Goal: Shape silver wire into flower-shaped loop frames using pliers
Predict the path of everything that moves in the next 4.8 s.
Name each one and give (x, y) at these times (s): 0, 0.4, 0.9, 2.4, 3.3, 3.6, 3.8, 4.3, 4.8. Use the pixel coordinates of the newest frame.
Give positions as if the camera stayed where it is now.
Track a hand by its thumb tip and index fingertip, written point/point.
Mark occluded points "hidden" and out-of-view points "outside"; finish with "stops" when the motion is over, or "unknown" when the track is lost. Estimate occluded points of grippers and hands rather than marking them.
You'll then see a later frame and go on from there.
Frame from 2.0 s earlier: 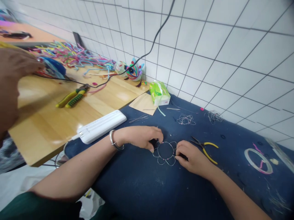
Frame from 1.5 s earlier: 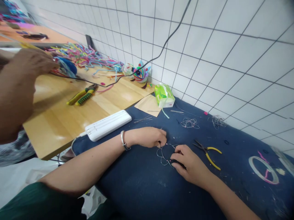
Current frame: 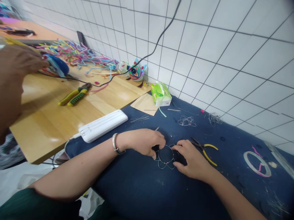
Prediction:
left hand: (156, 158)/(161, 151) (157, 159)/(165, 152) (157, 157)/(166, 151) (159, 151)/(166, 150) (161, 151)/(164, 148) (160, 148)/(161, 147) (160, 151)/(159, 152) (161, 145)/(162, 147) (163, 144)/(162, 145)
right hand: (177, 163)/(172, 150) (177, 163)/(171, 148) (178, 161)/(171, 148) (178, 161)/(171, 147) (178, 161)/(173, 145) (181, 158)/(175, 146) (180, 158)/(175, 147) stops

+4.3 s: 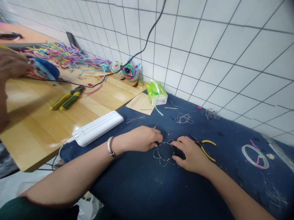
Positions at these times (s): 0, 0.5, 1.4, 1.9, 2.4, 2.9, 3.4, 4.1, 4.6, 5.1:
short silver wire piece: hidden hidden hidden hidden hidden hidden hidden (152, 121) (169, 137) (163, 127)
left hand: (158, 144)/(158, 146) (159, 143)/(159, 144) (160, 156)/(158, 150) (159, 158)/(157, 139) (161, 153)/(158, 140) (158, 150)/(158, 135) (150, 135)/(146, 133) (147, 126)/(145, 127) (166, 142)/(165, 141) (163, 131)/(163, 132)
right hand: (176, 156)/(171, 144) (176, 156)/(167, 146) (176, 157)/(169, 147) (176, 158)/(169, 147) (176, 159)/(169, 146) (175, 157)/(171, 146) (178, 146)/(173, 145) (179, 145)/(173, 144) (186, 142)/(183, 136) (203, 153)/(202, 142)

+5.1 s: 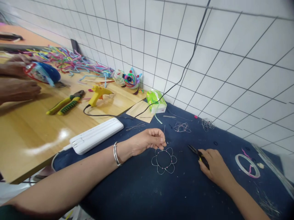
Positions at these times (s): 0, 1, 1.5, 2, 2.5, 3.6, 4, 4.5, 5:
yellow-handled needle-nose pliers: (201, 156) (176, 159) (176, 160) (176, 159) (176, 160) (176, 164) (176, 166) (186, 150) (183, 149)
short silver wire piece: (164, 136) (161, 135) (163, 136) (163, 136) (163, 136) (165, 150) (168, 155) (160, 133) (162, 135)
left hand: (165, 140)/(164, 140) (164, 138)/(162, 138) (164, 140)/(163, 141) (164, 140)/(163, 141) (165, 142)/(163, 142) (164, 150)/(163, 152) (164, 159)/(167, 165) (161, 132)/(159, 134) (163, 139)/(161, 140)
right hand: (201, 161)/(199, 151) (177, 158)/(175, 165) (176, 159)/(175, 167) (177, 158)/(175, 166) (176, 159)/(175, 168) (175, 163)/(176, 173) (175, 163)/(175, 175) (182, 152)/(183, 147) (183, 151)/(181, 147)

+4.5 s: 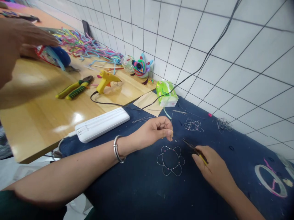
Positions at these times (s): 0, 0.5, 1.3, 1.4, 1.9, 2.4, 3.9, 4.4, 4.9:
yellow-handled needle-nose pliers: (198, 153) (194, 152) (194, 152) (195, 152) (195, 153) (196, 152) (188, 149) (187, 151) (185, 152)
short silver wire piece: (172, 131) (174, 134) (169, 142) (169, 142) (170, 142) (171, 141) (171, 140) (170, 139) (169, 137)
left hand: (173, 131)/(171, 133) (174, 139)/(172, 140) (168, 143)/(167, 143) (169, 143)/(167, 143) (170, 143)/(168, 142) (171, 142)/(169, 142) stops
right hand: (195, 156)/(195, 150) (194, 155)/(192, 149) (194, 158)/(194, 148) (195, 159)/(195, 148) (198, 163)/(198, 149) (199, 158)/(198, 146) (188, 154)/(187, 146) (188, 156)/(185, 148) (185, 158)/(183, 151)

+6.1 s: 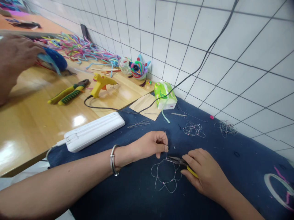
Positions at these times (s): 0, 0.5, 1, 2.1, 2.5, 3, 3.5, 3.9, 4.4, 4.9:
silver wire flower frame: (166, 173) (167, 173) (165, 174) (165, 174) (165, 174) (160, 175) (168, 186) (167, 181) (171, 181) (170, 183)
yellow-handled needle-nose pliers: (184, 164) (184, 164) (189, 161) (188, 162) (189, 158) (190, 154) stops
short silver wire piece: (167, 146) (167, 146) (167, 145) (168, 144) (168, 143) (164, 134) (167, 147) (169, 149) (167, 156) (168, 156)
left hand: (169, 149)/(167, 148) (169, 150)/(168, 149) (168, 149)/(167, 149) (169, 148)/(167, 148) (169, 147)/(167, 147) (164, 138)/(163, 139) (167, 151)/(167, 151) (170, 155)/(169, 155) (163, 164)/(165, 164) (170, 157)/(169, 156)
right hand: (185, 170)/(183, 160) (186, 171)/(184, 159) (191, 168)/(189, 156) (189, 170)/(186, 158) (187, 164)/(186, 151) (168, 162)/(167, 164) (178, 168)/(177, 174) (177, 168)/(176, 173) (181, 167)/(178, 171) (180, 168)/(177, 173)

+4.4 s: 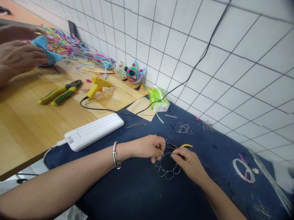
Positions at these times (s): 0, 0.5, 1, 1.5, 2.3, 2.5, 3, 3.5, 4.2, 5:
short silver wire piece: (164, 148) (165, 147) (166, 146) (167, 145) (166, 143) (167, 141) (168, 142) (168, 142) (168, 142) (166, 138)
left hand: (161, 154)/(163, 154) (167, 147)/(166, 147) (168, 146)/(166, 146) (169, 147)/(168, 147) (171, 147)/(168, 148) (170, 145)/(168, 145) (171, 148)/(169, 147) (170, 145)/(169, 145) (171, 145)/(168, 146) (169, 140)/(167, 141)
right hand: (175, 155)/(172, 158) (174, 156)/(172, 160) (173, 157)/(171, 161) (172, 158)/(170, 160) (174, 156)/(171, 158) (174, 156)/(171, 157) (175, 155)/(171, 151) (174, 156)/(170, 153) (174, 156)/(170, 154) (181, 159)/(183, 146)

